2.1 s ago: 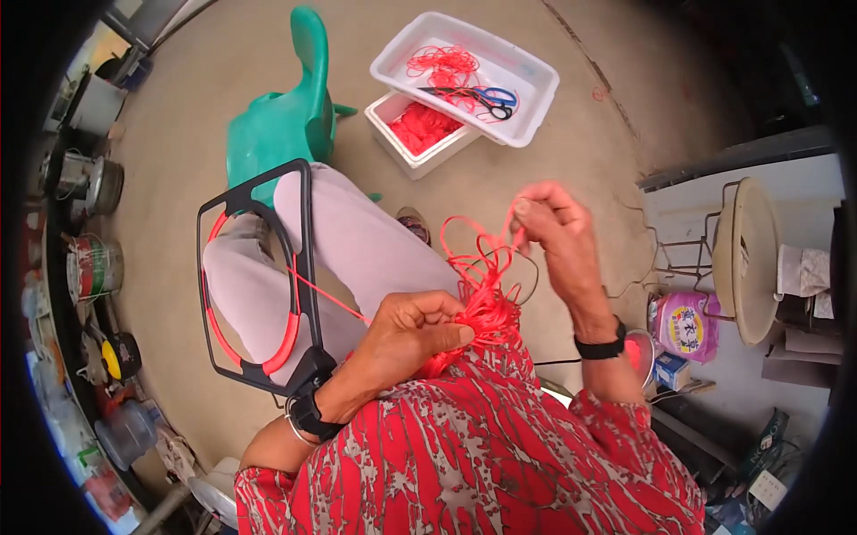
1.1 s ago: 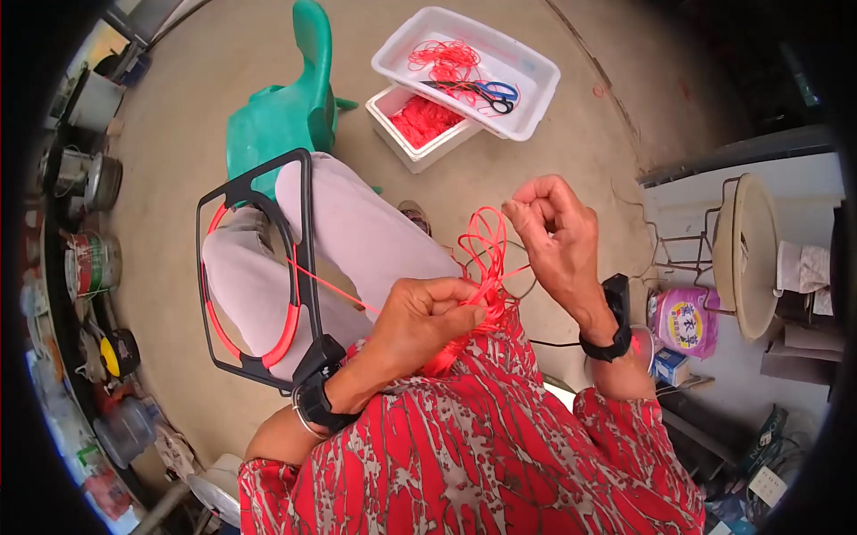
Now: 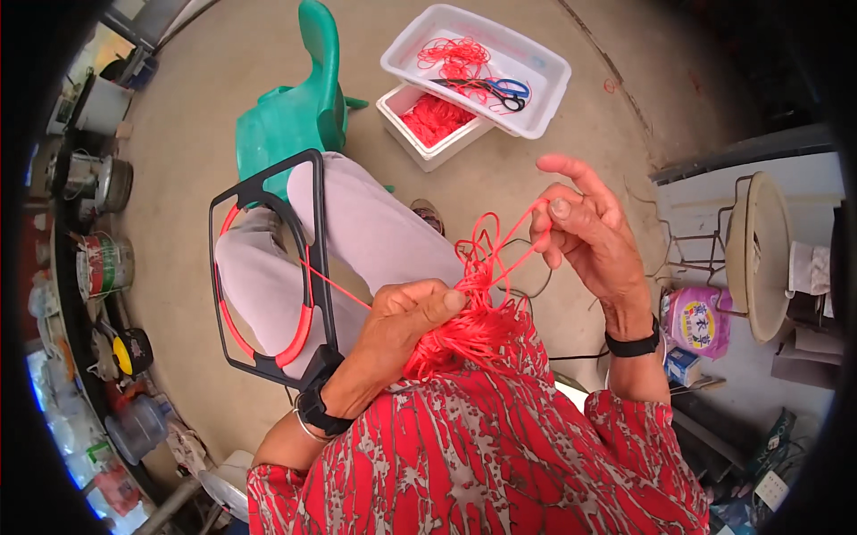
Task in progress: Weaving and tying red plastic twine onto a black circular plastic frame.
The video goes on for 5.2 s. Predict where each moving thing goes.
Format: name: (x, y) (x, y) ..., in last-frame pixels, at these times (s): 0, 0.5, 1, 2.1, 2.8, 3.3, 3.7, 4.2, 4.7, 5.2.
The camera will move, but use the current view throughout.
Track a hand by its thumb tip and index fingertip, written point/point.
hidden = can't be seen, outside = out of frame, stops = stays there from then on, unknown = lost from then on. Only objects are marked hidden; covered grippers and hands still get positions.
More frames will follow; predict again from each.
bundle of red plastic twine: (471, 328) (477, 336) (468, 320) (469, 326) (441, 307) (440, 318) (442, 332) (460, 329) stops
left hand: (457, 296)/(461, 319) (477, 327)/(485, 320) (461, 299)/(469, 285) (455, 315)/(469, 302) (426, 279)/(441, 266) (432, 294)/(444, 285) (440, 308)/(451, 300) (443, 326)/(453, 314) stops
right hand: (558, 201)/(540, 166) (545, 205)/(517, 166) (548, 243)/(514, 177) (481, 263)/(460, 250) (507, 239)/(493, 233) (475, 323)/(468, 288) (482, 326)/(475, 313) (523, 232)/(506, 236) (543, 211)/(532, 219) (566, 212)/(559, 218)

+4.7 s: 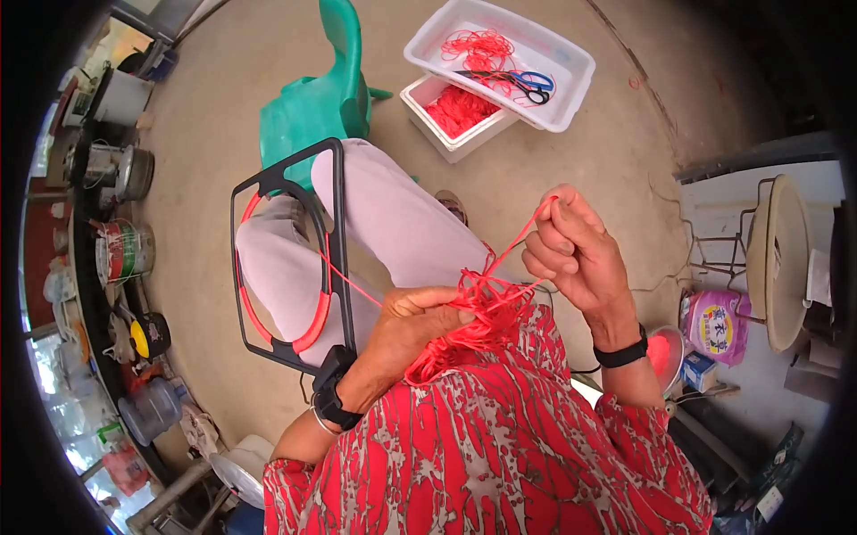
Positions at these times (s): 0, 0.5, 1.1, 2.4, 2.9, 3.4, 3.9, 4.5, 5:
bundle of red plastic twine: (478, 322) (474, 319) (467, 314) (555, 278) (587, 284) (633, 288) (638, 287) (664, 279) (645, 289)
left hand: (464, 313)/(475, 301) (459, 312)/(470, 301) (453, 302)/(456, 298) (576, 274)/(574, 274) (603, 283)/(601, 275) (631, 286)/(624, 276) (640, 285)/(633, 278) (665, 269)/(657, 262) (661, 253)/(646, 269)
right hand: (565, 204)/(553, 212) (588, 206)/(581, 212) (626, 167)/(615, 172) (520, 310)/(511, 322) (561, 327)/(550, 333) (662, 307)/(659, 294) (659, 284)/(661, 269) (744, 268)/(734, 269) (742, 258)/(733, 256)

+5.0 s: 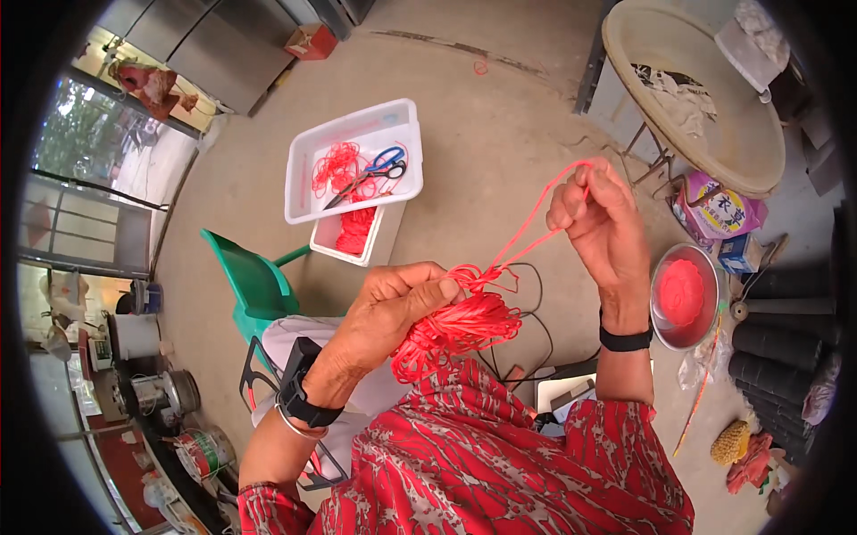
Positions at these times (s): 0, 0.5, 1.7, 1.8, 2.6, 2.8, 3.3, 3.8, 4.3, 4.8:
bundle of red plastic twine: (459, 325) (452, 329) (457, 322) (459, 323) (502, 237) (520, 226) (533, 245) (548, 219) (543, 190) (495, 69)
black plastic frame with circular ring: (288, 405) (288, 405) (288, 405) (288, 405) (288, 405) (288, 405) (288, 405) (288, 405) (301, 423) (309, 417)
left hand: (454, 282)/(464, 300) (442, 283)/(451, 311) (457, 281)/(466, 305) (457, 282)/(466, 305) (497, 210)/(503, 227) (510, 203)/(520, 218) (516, 262)/(528, 256) (300, 328)/(306, 312) (313, 405)/(321, 396) (315, 392)/(325, 384)
right hand: (597, 172)/(584, 182) (517, 287)/(516, 273) (531, 243)/(528, 237) (523, 247)/(521, 240) (499, 301)/(472, 288) (534, 285)/(479, 263) (547, 251)/(502, 225) (560, 190)/(550, 195) (543, 152)/(543, 166) (480, 34)/(481, 47)

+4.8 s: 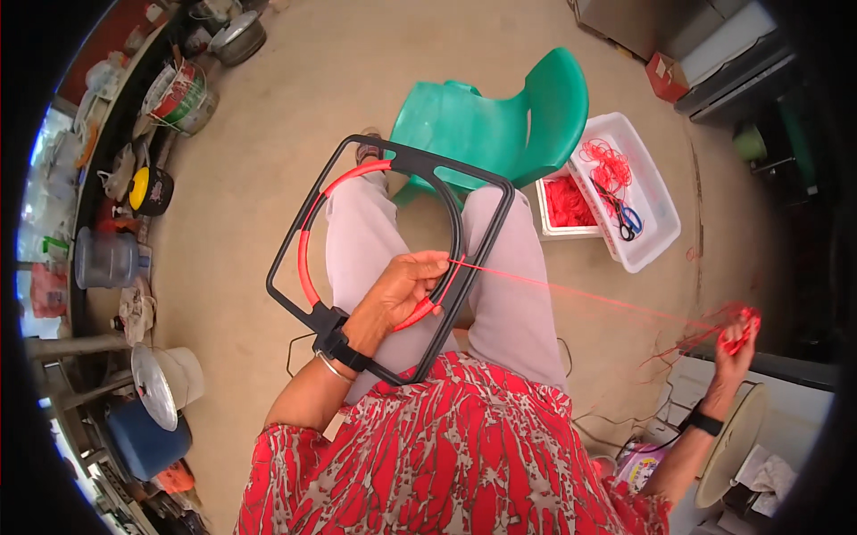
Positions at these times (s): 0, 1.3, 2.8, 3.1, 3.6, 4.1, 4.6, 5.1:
bundle of red plastic twine: (737, 329) (759, 221) (454, 254) (398, 250) (387, 254) (427, 126) (718, 200) (693, 265)
black plastic frame with circular ring: (386, 251) (373, 243) (365, 266) (339, 265) (354, 276) (359, 280) (363, 278) (375, 277)
left hand: (440, 257)/(453, 262) (445, 267)/(445, 275) (453, 295)/(452, 301) (446, 295)/(445, 296) (440, 290)/(442, 294) (443, 291)/(448, 293) (439, 287)/(445, 288) (425, 279)/(436, 277)
right hand: (755, 317)/(749, 320) (760, 238)/(748, 223) (453, 261)/(447, 247) (432, 247)/(404, 221) (446, 244)/(442, 228) (456, 147)/(441, 138) (737, 213)/(731, 216) (714, 259)/(706, 264)

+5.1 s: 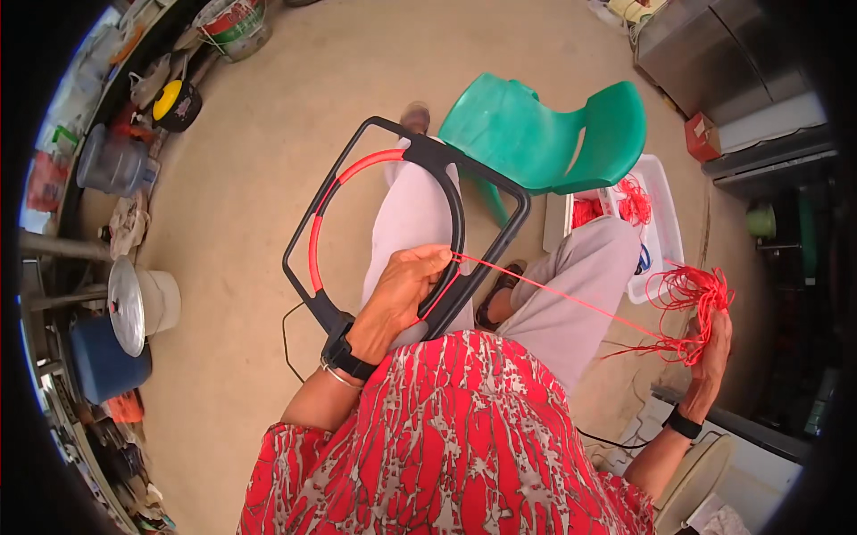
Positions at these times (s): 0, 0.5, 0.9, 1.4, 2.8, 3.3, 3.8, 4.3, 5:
bundle of red plastic twine: (696, 308) (675, 324) (676, 315) (601, 223) (419, 223) (414, 208) (752, 209) (703, 263) (519, 255)
black plastic frame with circular ring: (395, 238) (396, 238) (398, 237) (390, 236) (365, 247) (391, 244) (388, 243) (396, 240) (376, 242)
left hand: (447, 251)/(457, 253) (453, 257)/(459, 264) (466, 261)/(472, 272) (478, 270)/(476, 281) (457, 264)/(443, 279) (489, 281)/(480, 287) (460, 260)/(462, 272) (458, 257)/(461, 263) (471, 269)/(468, 274)
right hand: (716, 307)/(708, 309) (693, 325)/(686, 323) (692, 317)/(689, 298) (624, 250)/(622, 237) (473, 231)/(464, 210) (431, 202)/(432, 189) (759, 235)/(742, 221) (708, 265)/(703, 252) (493, 222)/(491, 214)

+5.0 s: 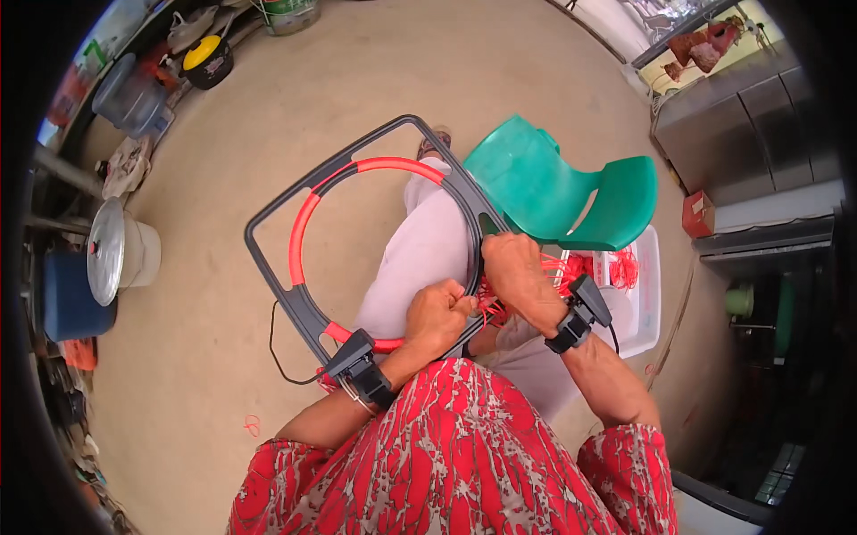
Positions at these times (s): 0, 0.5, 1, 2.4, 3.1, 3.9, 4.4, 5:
bundle of red plastic twine: (516, 294) (457, 260) (454, 259) (540, 262) (461, 253) (684, 330) (667, 363) (569, 331)
black plastic frame with circular ring: (383, 253) (383, 250) (382, 252) (400, 256) (381, 253) (395, 262) (403, 260) (396, 250)
left hand: (468, 299)/(464, 303) (475, 292)/(461, 299) (470, 288)/(462, 292) (468, 290)/(469, 300) (469, 289)/(456, 302) (456, 276)/(458, 288) (460, 272)/(463, 283) (459, 286)/(464, 290)
right hand: (498, 259)/(498, 251) (463, 244)/(458, 234) (465, 247)/(451, 224) (559, 275)/(562, 259) (476, 254)/(467, 239) (680, 259)/(680, 231) (679, 362)/(688, 346) (589, 333)/(591, 317)

